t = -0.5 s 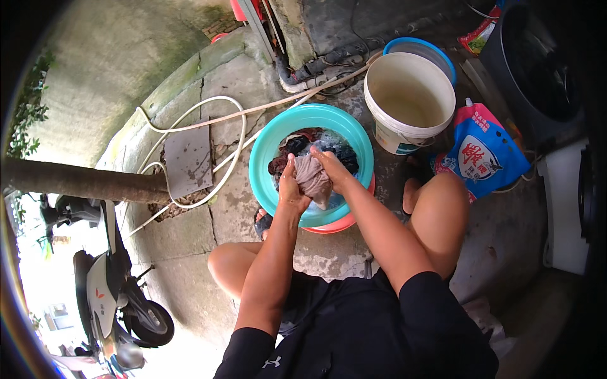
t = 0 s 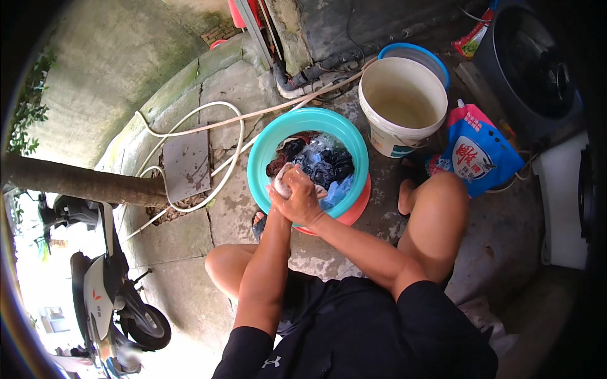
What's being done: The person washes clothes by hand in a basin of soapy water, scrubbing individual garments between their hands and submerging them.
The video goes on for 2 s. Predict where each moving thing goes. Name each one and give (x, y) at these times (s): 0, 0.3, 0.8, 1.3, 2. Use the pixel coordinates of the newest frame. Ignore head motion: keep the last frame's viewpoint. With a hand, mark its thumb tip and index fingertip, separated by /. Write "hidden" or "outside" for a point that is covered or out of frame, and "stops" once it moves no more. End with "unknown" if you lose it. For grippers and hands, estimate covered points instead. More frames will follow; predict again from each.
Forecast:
pale pink garment: (287, 180) (306, 173) (314, 186) (316, 193) (316, 193)
bunch of dark wet clothes: (322, 162) (322, 162) (298, 150) (283, 140) (270, 144)
left hand: (279, 175)/(292, 170) (298, 168)/(308, 162) (306, 180)/(293, 177) (308, 183)/(291, 165) (303, 168)/(291, 164)
right hand: (276, 180)/(284, 173) (307, 161)/(312, 154) (309, 166)/(316, 152) (310, 173)/(300, 158) (306, 162)/(311, 150)

